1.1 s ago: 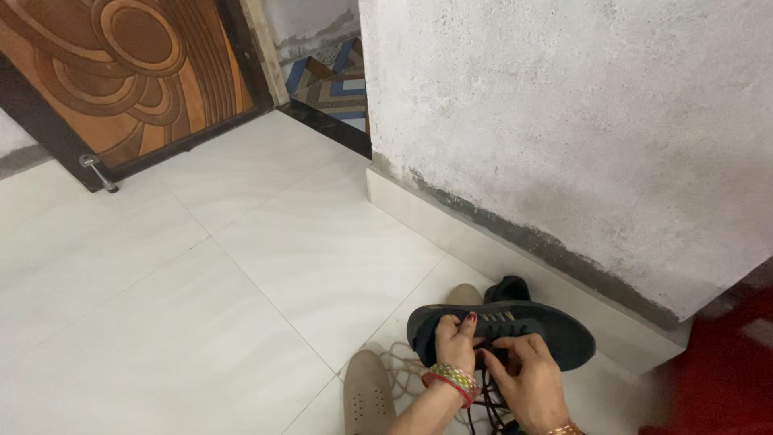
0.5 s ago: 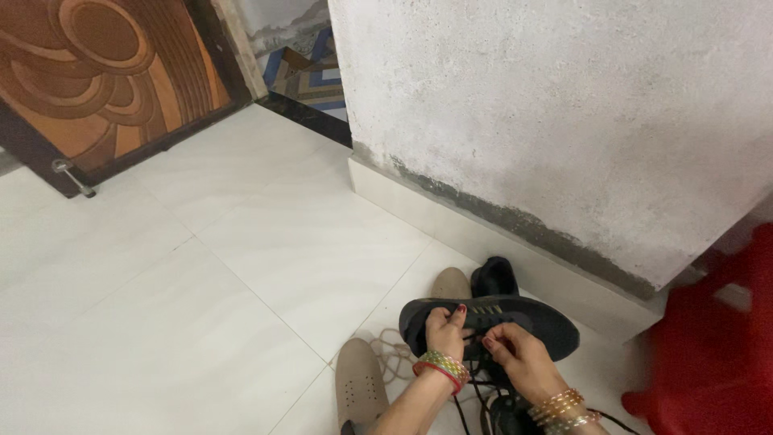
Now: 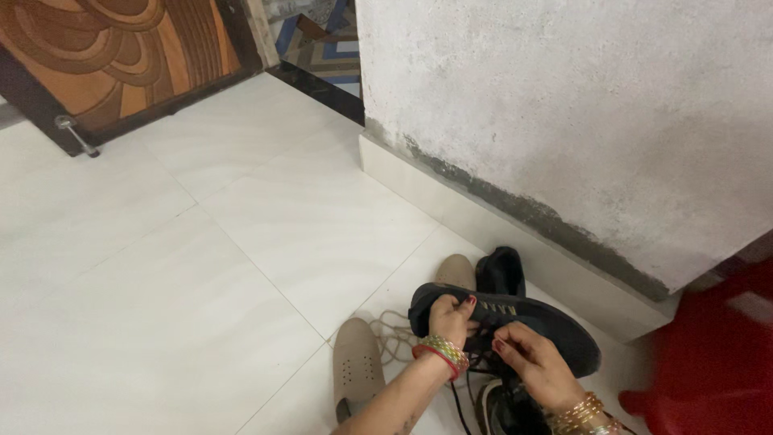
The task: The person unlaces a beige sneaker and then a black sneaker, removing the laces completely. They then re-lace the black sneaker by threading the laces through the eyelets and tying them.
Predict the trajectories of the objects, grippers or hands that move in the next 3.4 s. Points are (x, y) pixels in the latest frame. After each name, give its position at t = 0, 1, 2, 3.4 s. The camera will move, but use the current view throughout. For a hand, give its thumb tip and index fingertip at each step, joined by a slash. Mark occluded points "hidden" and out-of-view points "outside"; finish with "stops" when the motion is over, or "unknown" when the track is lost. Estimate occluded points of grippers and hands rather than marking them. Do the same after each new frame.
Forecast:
black sneaker: (505, 327) (490, 318) (464, 290) (470, 320)
black shoelace: (481, 353) (481, 350) (472, 335) (481, 343)
left hand: (470, 296)/(466, 304) (464, 293)/(458, 298) (434, 275)/(433, 283) (458, 296)/(454, 305)
right hand: (496, 345)/(496, 348) (486, 334)/(492, 327) (485, 325)/(485, 315) (529, 301)/(520, 303)

